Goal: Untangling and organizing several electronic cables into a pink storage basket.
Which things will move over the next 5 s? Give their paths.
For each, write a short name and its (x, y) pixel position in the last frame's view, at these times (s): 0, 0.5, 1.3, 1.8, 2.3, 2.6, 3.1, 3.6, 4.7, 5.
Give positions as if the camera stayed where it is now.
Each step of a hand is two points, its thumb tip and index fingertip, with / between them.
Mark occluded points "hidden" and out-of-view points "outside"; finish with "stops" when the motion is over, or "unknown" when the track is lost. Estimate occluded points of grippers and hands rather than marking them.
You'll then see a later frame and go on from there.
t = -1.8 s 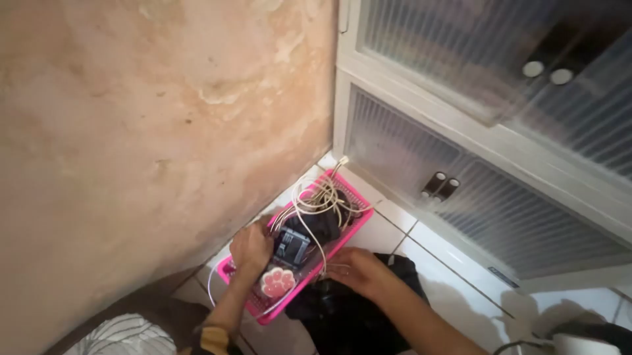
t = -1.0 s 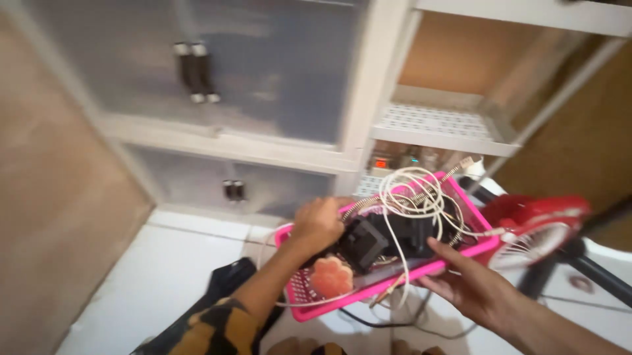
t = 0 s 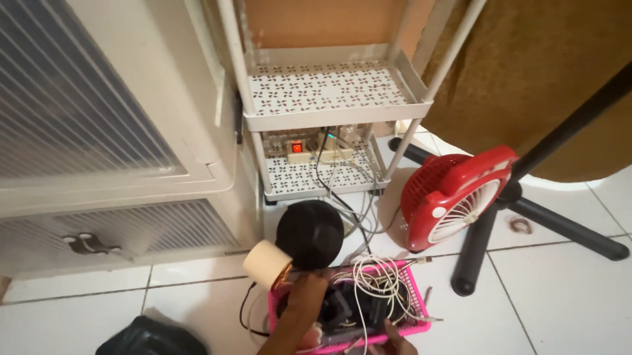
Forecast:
black battery chargers: (354, 308) (347, 295) (321, 320) (332, 300) (358, 283) (410, 293) (488, 345) (494, 354) stops
pink paw-shaped charger: (310, 336) (310, 336) (310, 336) (310, 336) (310, 336) (310, 336) (310, 336) (310, 336) (314, 324) (366, 323)
slim clear plastic case: hidden hidden hidden hidden hidden hidden hidden hidden (359, 309) (389, 310)
tangled white and beige cables: (380, 282) (380, 282) (366, 276) (376, 288) stops
left hand: (319, 284)/(325, 277) (338, 301)/(320, 267) (312, 342)/(301, 296) (329, 310)/(316, 268) (362, 316)/(344, 263) (383, 327)/(371, 269) (410, 342)/(424, 316) (375, 330)/(384, 312) (321, 318)/(321, 303) (363, 300)/(362, 290)
right hand: (386, 320)/(376, 317) (381, 320)/(396, 310) (390, 297)/(389, 279) (349, 312)/(361, 272) (361, 293)/(365, 273) (400, 297)/(411, 280) (467, 333)/(486, 334) (431, 307)/(449, 293) (366, 294)/(358, 286) (403, 286)/(384, 280)

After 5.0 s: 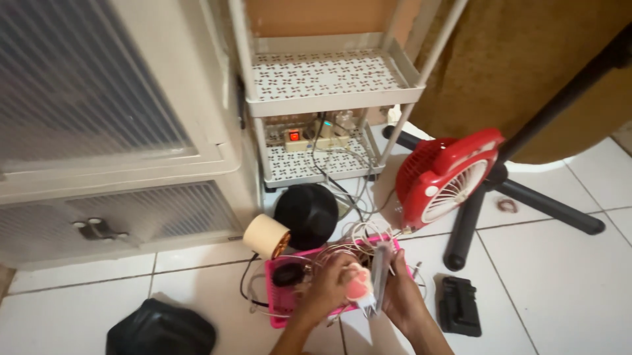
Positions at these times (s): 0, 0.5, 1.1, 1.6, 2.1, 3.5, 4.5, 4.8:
pink plastic basket: (336, 282) (336, 282) (336, 282) (336, 282) (336, 282) (390, 277) (396, 279) (396, 279)
pink paw-shaped charger: (358, 285) (425, 318) (436, 315) (436, 315) (436, 315) (436, 315) (436, 315) hidden
slim clear plastic case: (380, 276) (442, 305) (457, 321) (457, 321) (457, 321) (457, 321) (457, 321) hidden
black computer mouse: (287, 274) (287, 274) (282, 272) (322, 282) (457, 291) (504, 344) stops
pale pink cable: (343, 266) (343, 266) (343, 266) (343, 266) (343, 266) (343, 266) (364, 252) (394, 227)
left hand: (356, 273)/(355, 265) (402, 325)/(410, 296) (299, 289)/(295, 260) (314, 297)/(316, 264) (361, 323)/(369, 315) (351, 284)/(354, 274) (360, 251)/(360, 246) (402, 224)/(404, 219)
right hand: (393, 259)/(375, 256) (417, 314)/(447, 295) (342, 283)/(346, 262) (329, 303)/(324, 266) (439, 299)/(456, 278) (419, 270)/(426, 256) (386, 282)/(377, 262) (387, 260)/(385, 235)

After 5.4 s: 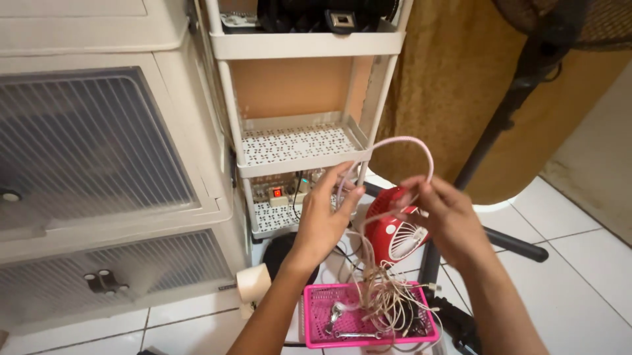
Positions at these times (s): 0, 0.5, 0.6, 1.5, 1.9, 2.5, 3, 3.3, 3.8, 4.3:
pale pink cable: (390, 163) (380, 159) (372, 189) (324, 248) (323, 255) (339, 252) (337, 257) (348, 259) (331, 261) (299, 261)
left hand: (365, 193)/(352, 161) (365, 165)/(342, 116) (373, 189)/(344, 155) (327, 239)/(334, 244) (323, 244)/(329, 248) (346, 248)/(363, 251) (348, 255)/(355, 260) (359, 260)/(352, 252) (321, 230)/(336, 242) (279, 215)/(295, 201)
right hand: (421, 187)/(402, 191) (409, 170)/(394, 161) (393, 187)/(380, 182) (388, 289)/(382, 288) (377, 282)/(355, 292) (375, 268)/(365, 271) (390, 260)/(385, 238) (377, 252)/(372, 246) (356, 280)/(365, 247) (389, 288)/(381, 272)

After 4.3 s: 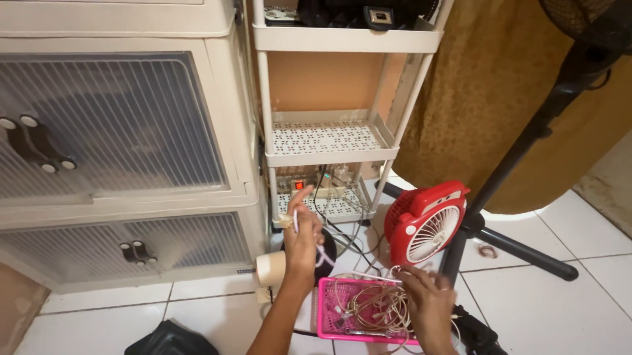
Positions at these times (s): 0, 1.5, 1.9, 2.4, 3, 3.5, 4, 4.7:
pink plastic basket: (379, 311) (379, 311) (379, 311) (379, 311) (379, 311) (379, 311) (376, 306) (393, 290)
pale pink cable: (316, 248) (301, 228) (340, 253) (335, 242) (339, 247) (323, 254) (301, 244) (294, 258)
left hand: (301, 202)/(316, 191) (285, 198)/(307, 209) (355, 233)/(356, 239) (347, 230)/(347, 229) (344, 229)/(357, 249) (339, 242)/(342, 243) (313, 228)/(312, 241) (314, 250)/(308, 262)
right hand: (402, 286)/(396, 269) (387, 290)/(384, 286) (370, 256)/(372, 246) (394, 232)/(393, 217) (404, 243)/(401, 218) (347, 288)/(345, 268) (433, 306)/(430, 296) (349, 316)/(342, 308)

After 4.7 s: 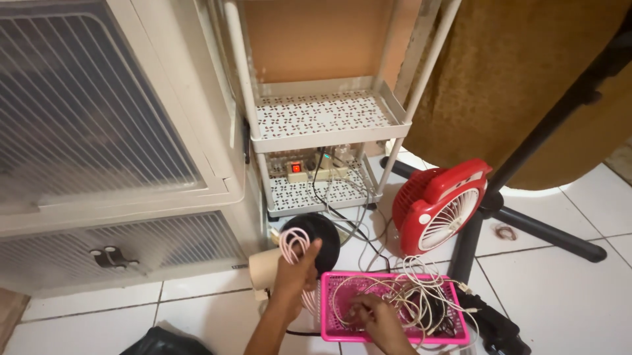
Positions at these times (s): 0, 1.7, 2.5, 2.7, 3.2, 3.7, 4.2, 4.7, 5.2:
left hand: (320, 245)/(313, 258) (388, 267)/(363, 231) (358, 96)/(351, 37) (350, 35)/outside outside outside unknown
right hand: (360, 309)/(352, 300) (371, 272)/(375, 258) (378, 81)/(394, 34) (365, 21)/outside outside outside unknown

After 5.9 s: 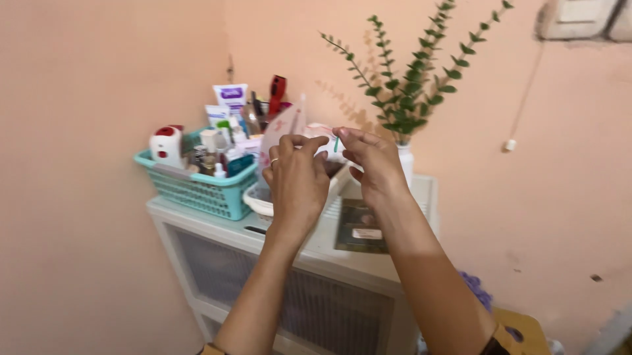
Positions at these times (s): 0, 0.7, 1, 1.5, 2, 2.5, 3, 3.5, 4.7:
green rubber band: (336, 144) (304, 142) hidden hidden hidden (429, 231) outside outside outside
yellow rubber band: hidden hidden hidden (307, 235) (363, 237) (443, 239) outside outside outside
left hand: (321, 161)/(325, 143) (308, 152)/(305, 155) (272, 151)/(269, 149) (283, 165)/(281, 161) (330, 187)/(329, 185) (428, 234)/(424, 230) outside outside outside
right hand: (342, 132)/(337, 134) (325, 144)/(321, 141) (291, 155)/(297, 146) (311, 166)/(314, 164) (331, 203)/(333, 200) (441, 229)/(436, 214) outside outside outside

